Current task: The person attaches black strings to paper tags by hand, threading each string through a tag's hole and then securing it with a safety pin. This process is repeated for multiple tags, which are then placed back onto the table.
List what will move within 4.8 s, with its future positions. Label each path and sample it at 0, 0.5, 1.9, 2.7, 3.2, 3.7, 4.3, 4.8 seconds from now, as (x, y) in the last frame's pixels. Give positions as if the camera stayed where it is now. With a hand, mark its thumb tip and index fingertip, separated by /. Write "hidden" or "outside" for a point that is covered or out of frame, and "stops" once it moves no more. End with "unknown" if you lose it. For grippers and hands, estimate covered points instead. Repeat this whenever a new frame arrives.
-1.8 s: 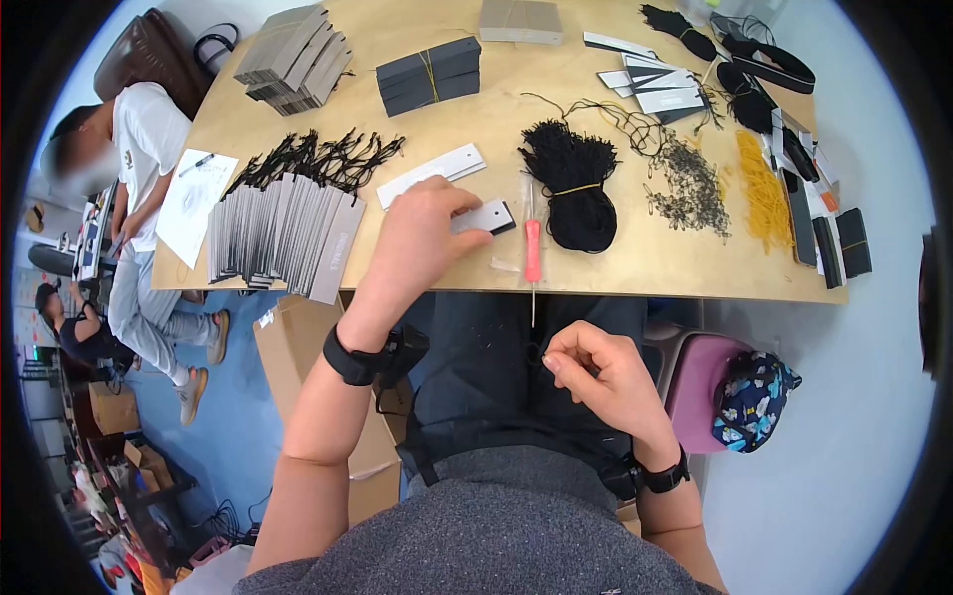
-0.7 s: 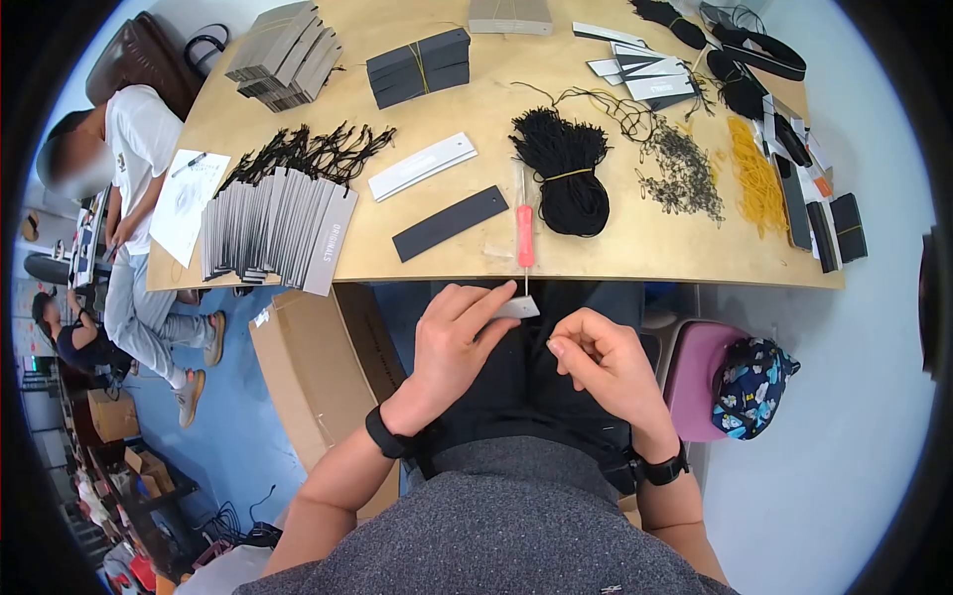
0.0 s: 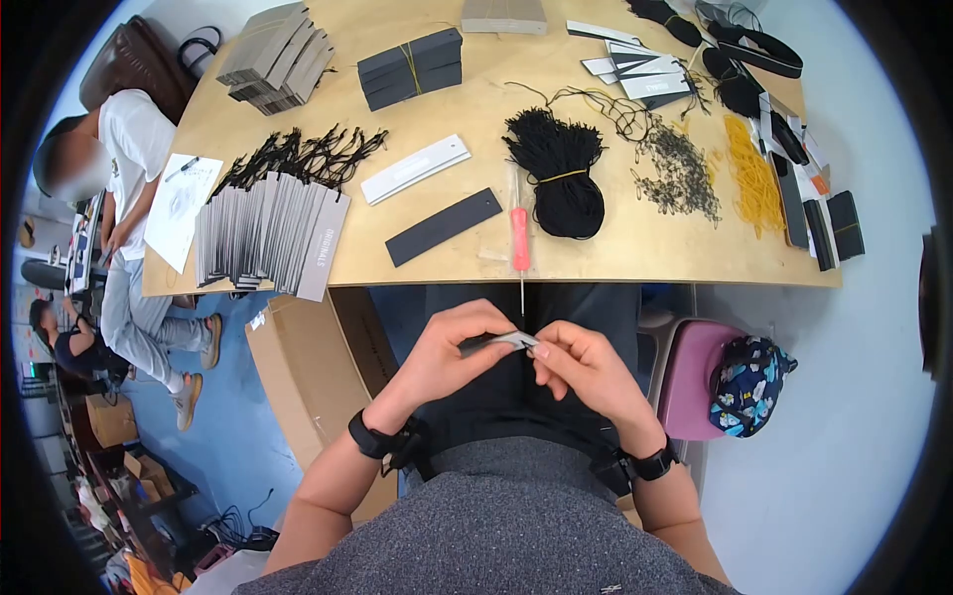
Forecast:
light grey paper tag: (508, 341) (503, 349) (484, 356) (332, 212) (326, 243) stops
black string: (529, 347) (524, 344) (586, 332) (340, 162) hidden hidden hidden hidden
black string: hidden hidden hidden hidden hidden hidden (579, 234) (540, 290)
left hand: (506, 346)/(511, 333) (502, 359)/(515, 343) (476, 361)/(498, 327) (308, 222)/(319, 170) (383, 258)/(388, 208) (512, 307)/(533, 288) (519, 313)/(541, 297) (525, 257)/(553, 273)
right hand: (540, 346)/(532, 350) (540, 324)/(535, 325) (616, 315)/(617, 331) (604, 313)/(572, 310) (584, 227)/(589, 222) (588, 234)/(594, 229) (585, 237)/(590, 229) (517, 357)/(529, 358)

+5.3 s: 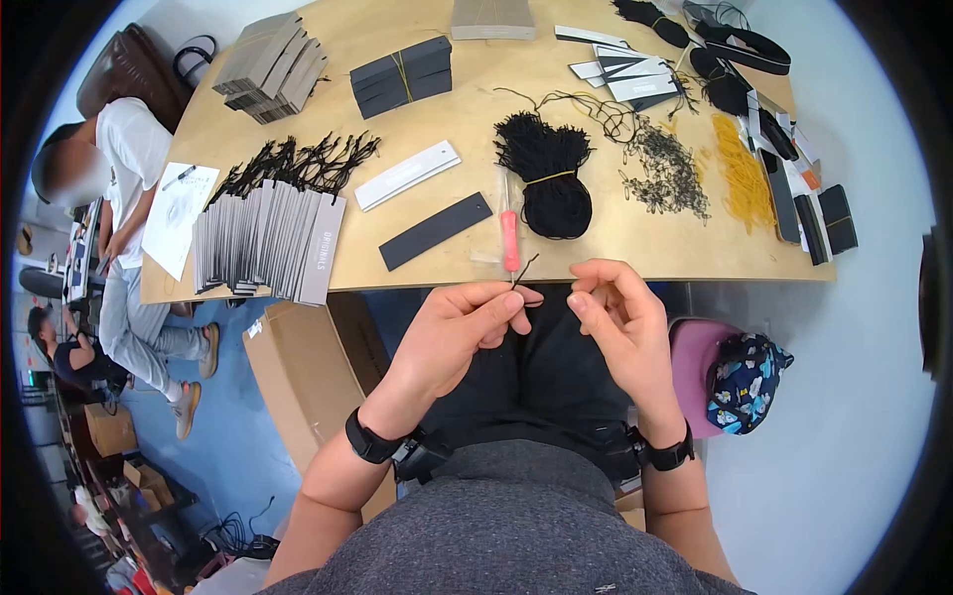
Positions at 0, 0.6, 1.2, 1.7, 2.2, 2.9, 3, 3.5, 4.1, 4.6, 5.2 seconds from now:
black string: (521, 275) (545, 294) (520, 292) (518, 278) (517, 289) (520, 289) (520, 289) (518, 291) (510, 289) (519, 302) (511, 313)
small safety pin: hidden hidden hidden (561, 281) (530, 293) (530, 293) (529, 293) (521, 290) hidden hidden hidden
left hand: (515, 298)/(536, 296) (529, 318)/(542, 310) (515, 298)/(517, 293) (512, 291)/(513, 285) (508, 296)/(511, 289) (510, 298)/(512, 293) (511, 297)/(513, 292) (506, 300)/(511, 290) (489, 293)/(499, 284) (508, 306)/(510, 293) (498, 309)/(509, 307)
right hand: (573, 301)/(574, 280) (557, 300)/(550, 294) (633, 198)/(638, 199) (567, 268)/(562, 288) (539, 283)/(542, 312) (539, 284)/(541, 310) (537, 287)/(535, 310) (536, 298)/(543, 287) (530, 300)/(540, 293) (536, 309)/(540, 298) (528, 317)/(524, 299)

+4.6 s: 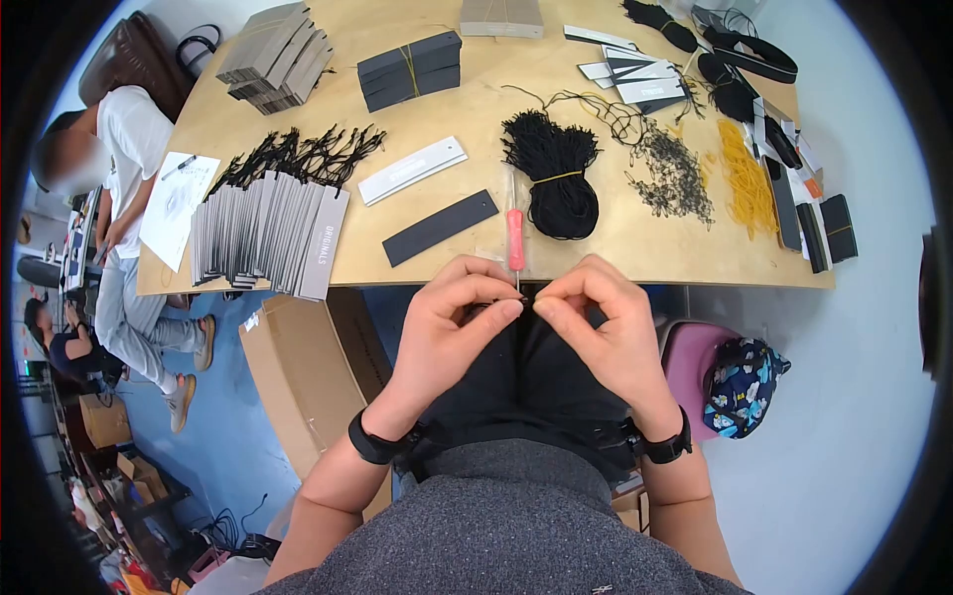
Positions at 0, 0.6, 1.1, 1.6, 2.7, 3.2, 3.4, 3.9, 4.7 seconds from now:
light grey paper tag: (412, 170) (412, 170) (412, 170) (412, 170) (412, 170) (436, 153) (429, 147) (463, 206) (494, 319)
black paper tag: (439, 228) (439, 228) (439, 228) (439, 228) (439, 228) (439, 228) (439, 228) (484, 216) (482, 325)
black string: (526, 302) (518, 313) (517, 305) (519, 307) (524, 326) (525, 328) (528, 331) (526, 342) (544, 333)
left hand: (514, 306)/(517, 293) (505, 309)/(515, 306) (501, 301)/(502, 297) (509, 301)/(515, 291) (510, 328)/(527, 302) (428, 165)/(424, 136) (427, 167)/(418, 142) (459, 220)/(450, 197) (496, 334)/(501, 303)
right hand: (543, 310)/(547, 299) (535, 318)/(532, 299) (532, 305)/(536, 289) (530, 309)/(540, 299) (543, 339)/(541, 262) (541, 327)/(543, 329) (545, 338)/(549, 341) (541, 352)/(546, 352) (559, 339)/(561, 344)

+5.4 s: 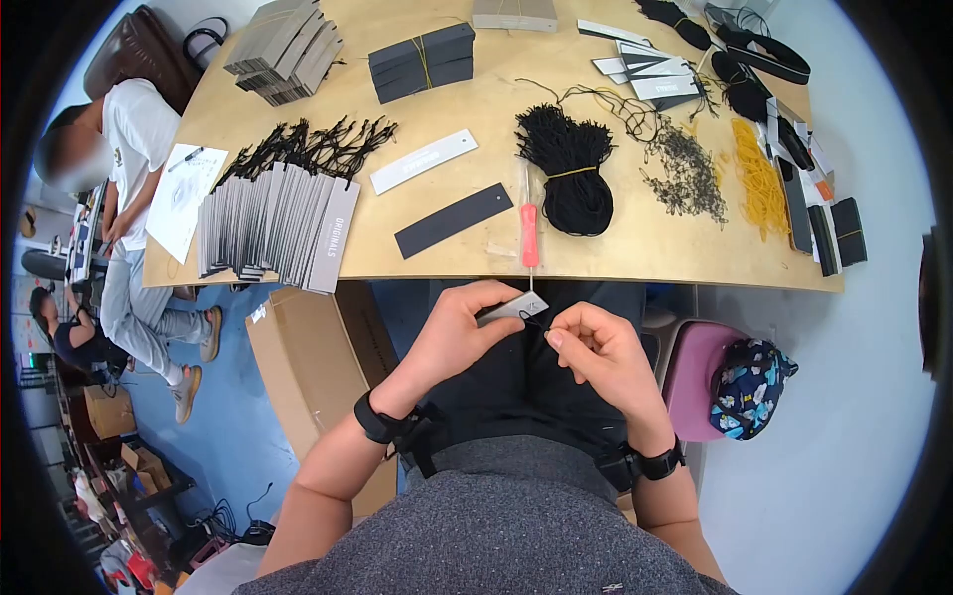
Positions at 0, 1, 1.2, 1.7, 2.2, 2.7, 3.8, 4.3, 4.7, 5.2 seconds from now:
light grey paper tag: (515, 308) (506, 347) (503, 343) (498, 327) (498, 334) (411, 261) (341, 239) stops
black string: (538, 324) (535, 332) (532, 337) (520, 345) (568, 311) (497, 226) hidden hidden hidden hidden
black string: hidden hidden hidden hidden hidden hidden (564, 260) (535, 321) (543, 293) (545, 293)
left hand: (518, 326)/(524, 305) (503, 358)/(519, 339) (500, 352)/(514, 334) (501, 336)/(510, 318) (501, 345)/(513, 314) (401, 265)/(415, 197) (514, 273)/(541, 270) (531, 277)/(555, 281) (519, 284)/(547, 291) (526, 286)/(548, 294)
right hand: (552, 332)/(552, 336) (556, 319)/(545, 309) (549, 316)/(543, 336) (519, 356)/(524, 331) (602, 299)/(609, 317) (626, 286)/(587, 276) (569, 295)/(568, 279) (521, 390)/(524, 375) (564, 313)/(565, 301) (556, 304)/(564, 289)

